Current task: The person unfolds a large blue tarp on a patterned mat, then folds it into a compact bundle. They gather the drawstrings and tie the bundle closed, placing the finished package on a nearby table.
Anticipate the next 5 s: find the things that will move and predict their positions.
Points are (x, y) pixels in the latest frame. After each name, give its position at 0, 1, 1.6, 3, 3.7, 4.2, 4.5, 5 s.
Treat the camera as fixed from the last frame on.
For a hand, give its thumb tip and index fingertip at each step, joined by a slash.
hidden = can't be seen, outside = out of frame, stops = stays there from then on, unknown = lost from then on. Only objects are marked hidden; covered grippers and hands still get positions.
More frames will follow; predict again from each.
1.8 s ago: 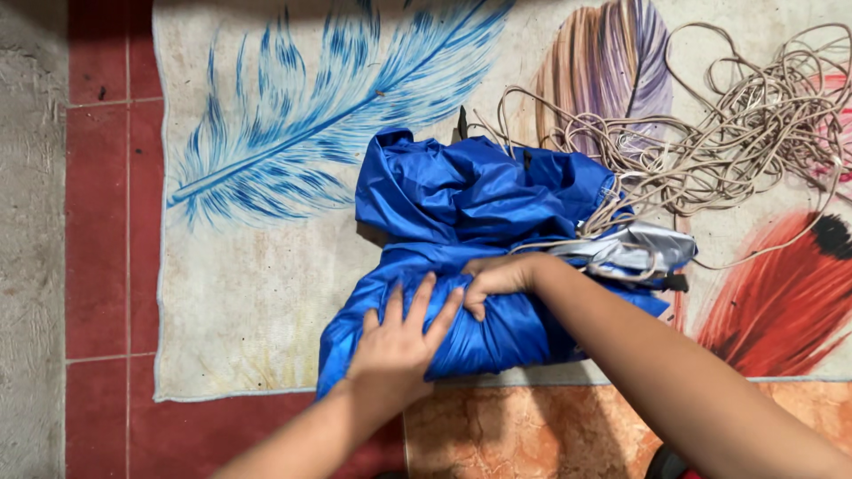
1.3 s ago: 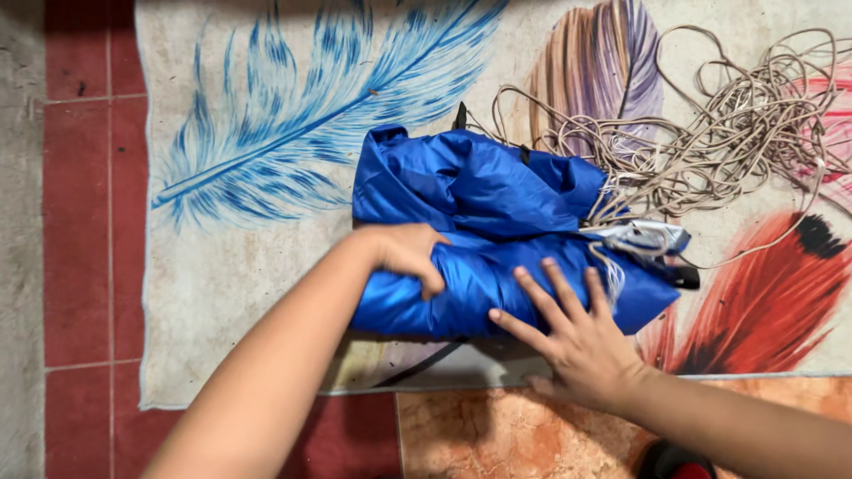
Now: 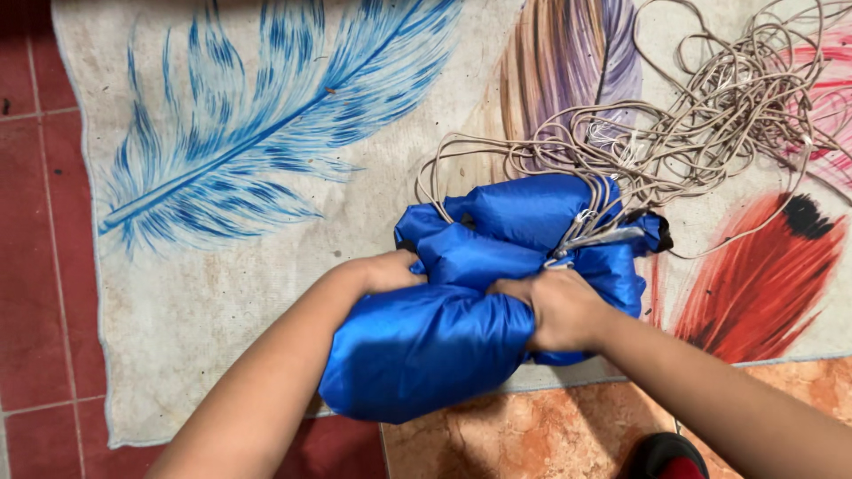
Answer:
blue tarp with cords: (486, 290) (468, 269) (462, 270) (495, 254) (508, 243) (501, 246) (501, 245) (499, 282)
left hand: (426, 282)/(422, 270) (421, 353)/(422, 257) (433, 309)/(423, 249) (546, 340)/(493, 252) (587, 244)/(539, 193) (548, 211)/(506, 190) (453, 205)/(431, 188) (506, 238)/(471, 227)
right hand: (512, 348)/(486, 295) (495, 308)/(485, 241) (485, 342)/(453, 258) (514, 263)/(483, 231) (581, 296)/(564, 280) (501, 292)/(575, 221) (493, 280)/(563, 223) (530, 296)/(524, 289)

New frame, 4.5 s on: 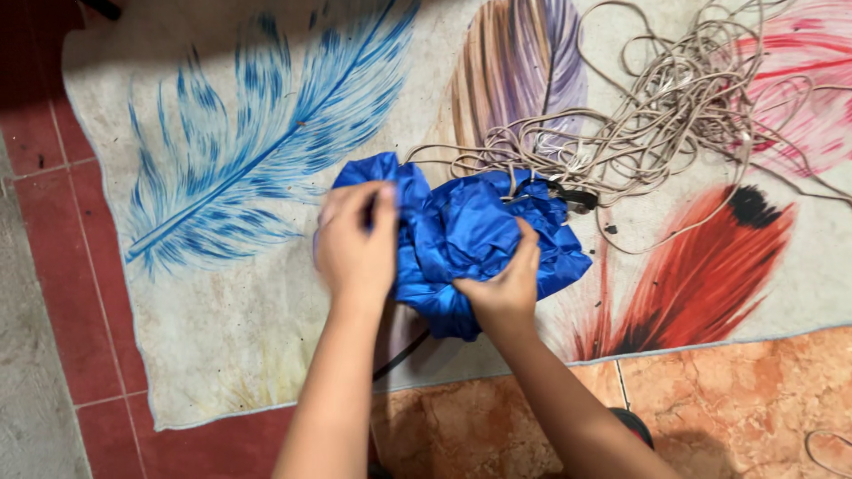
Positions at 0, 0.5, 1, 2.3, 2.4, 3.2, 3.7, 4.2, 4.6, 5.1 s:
blue tarp with cords: (459, 242) (469, 275) (473, 298) (562, 259) (639, 336) hidden hidden hidden hidden hidden
left hand: (407, 208)/(392, 190) (467, 234)/(443, 221) (451, 240)/(460, 263) (366, 333)/(339, 263) (427, 414)/(403, 297) unknown
right hand: (454, 274)/(520, 218) (502, 286)/(497, 279) (520, 321)/(511, 307) (681, 308)/(679, 279) (757, 361)/(769, 328) unknown

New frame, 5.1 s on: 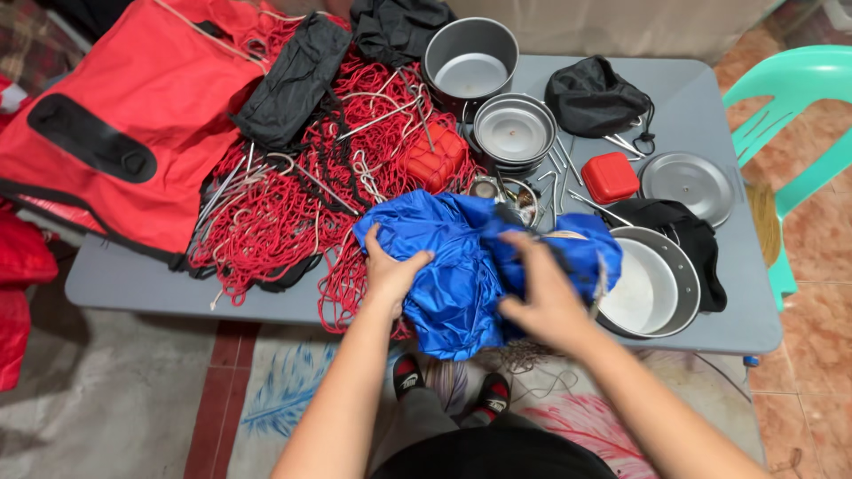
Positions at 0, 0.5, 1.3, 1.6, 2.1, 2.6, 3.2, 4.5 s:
blue tarp with cords: (473, 266) (441, 234) (437, 226) (424, 229) (424, 193) (418, 186) (401, 210) (426, 252)
left hand: (431, 254)/(374, 223) (361, 230)/(328, 167) (391, 264)/(409, 232) (396, 249)/(408, 229) (402, 236)/(416, 208) (402, 289)/(417, 226) (385, 300)/(392, 253) (386, 298)/(381, 280)
right hand: (501, 299)/(506, 231) (539, 294)/(542, 260) (516, 213)/(513, 195) (465, 243)/(476, 208) (482, 200)/(482, 182) (470, 235)/(469, 223) (408, 141)/(407, 93) (405, 259)/(414, 204)

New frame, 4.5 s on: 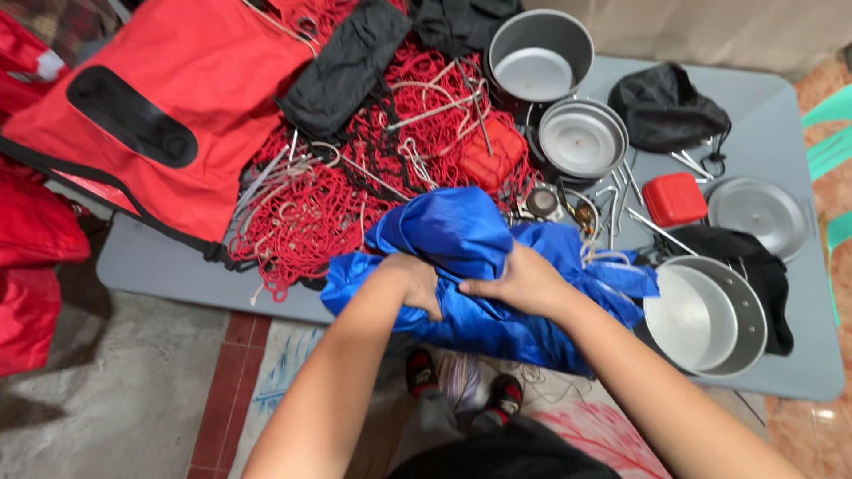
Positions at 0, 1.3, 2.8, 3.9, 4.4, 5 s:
blue tarp with cords: (479, 279) (489, 254) (494, 299) (470, 286) (470, 279) (466, 290)
left hand: (431, 325)/(424, 300) (448, 341)/(458, 289) (436, 385)/(479, 304) (467, 356)/(476, 305) (469, 375)/(478, 307) (469, 384)/(476, 310)
right hand: (459, 294)/(471, 229) (490, 362)/(487, 277) (519, 420)/(494, 336) (495, 409)/(494, 333) (499, 373)/(506, 304) (501, 373)/(514, 305)

